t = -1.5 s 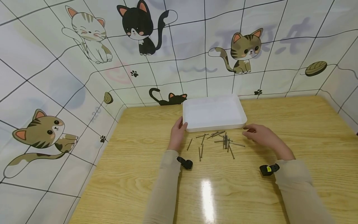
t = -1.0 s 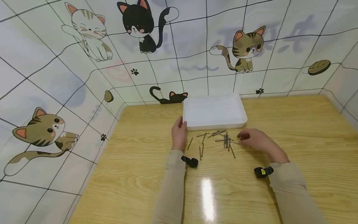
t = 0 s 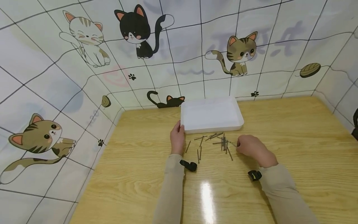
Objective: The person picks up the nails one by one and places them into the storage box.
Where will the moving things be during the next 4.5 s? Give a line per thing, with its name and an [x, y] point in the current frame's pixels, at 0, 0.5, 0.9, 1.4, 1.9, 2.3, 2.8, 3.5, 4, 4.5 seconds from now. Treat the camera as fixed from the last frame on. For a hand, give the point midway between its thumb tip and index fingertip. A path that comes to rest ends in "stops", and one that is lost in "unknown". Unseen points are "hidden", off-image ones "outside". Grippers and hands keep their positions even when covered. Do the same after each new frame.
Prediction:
gray metal nail: [235, 146] [236, 144] [238, 139] [230, 136] [221, 116] [209, 110] [201, 111] [200, 115] [202, 116] [202, 118]
right hand: [242, 149] [242, 146] [242, 142] [233, 136] [223, 117] [211, 111] [203, 112] [203, 118] [207, 118] [209, 116]

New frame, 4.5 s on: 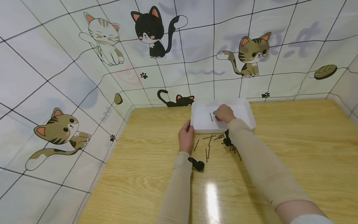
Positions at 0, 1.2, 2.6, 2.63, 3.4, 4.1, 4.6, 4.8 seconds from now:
right hand: [218, 116] [238, 121] [242, 143] [242, 143] [239, 151] [242, 155] stops

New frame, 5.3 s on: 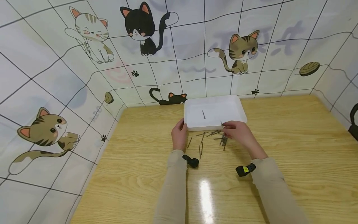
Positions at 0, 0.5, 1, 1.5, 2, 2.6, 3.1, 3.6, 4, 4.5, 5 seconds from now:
gray metal nail: [223, 126] [213, 110] [211, 109] [209, 112] [209, 114] [208, 117] [194, 116] stops
right hand: [225, 127] [216, 112] [214, 110] [212, 114] [213, 117] [210, 118] [214, 118] [224, 128] [227, 137] [229, 140] [228, 142]

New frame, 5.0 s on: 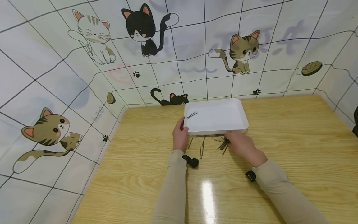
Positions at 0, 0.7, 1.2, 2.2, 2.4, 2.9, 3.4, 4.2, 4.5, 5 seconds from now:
gray metal nail: hidden hidden [219, 141] [214, 135] [214, 130] [212, 127] [208, 120] [204, 122] [202, 123] [201, 123]
right hand: [229, 143] [230, 144] [229, 145] [223, 136] [223, 131] [219, 121] [214, 113] [209, 116] [207, 117] [206, 119]

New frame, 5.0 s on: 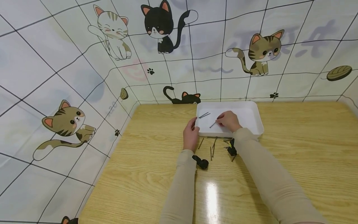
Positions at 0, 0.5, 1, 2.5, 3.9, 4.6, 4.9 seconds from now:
right hand: [219, 120] [220, 120] [225, 119] [241, 145] [243, 150] stops

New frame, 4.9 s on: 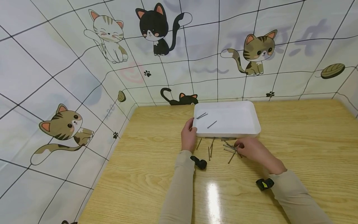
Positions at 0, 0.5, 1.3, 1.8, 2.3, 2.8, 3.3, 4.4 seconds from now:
gray metal nail: [230, 145] [229, 144] [225, 124] [219, 118] [216, 117] [216, 117] [215, 116] [218, 117]
right hand: [239, 147] [236, 143] [229, 124] [222, 119] [219, 114] [219, 116] [219, 118] [221, 120]

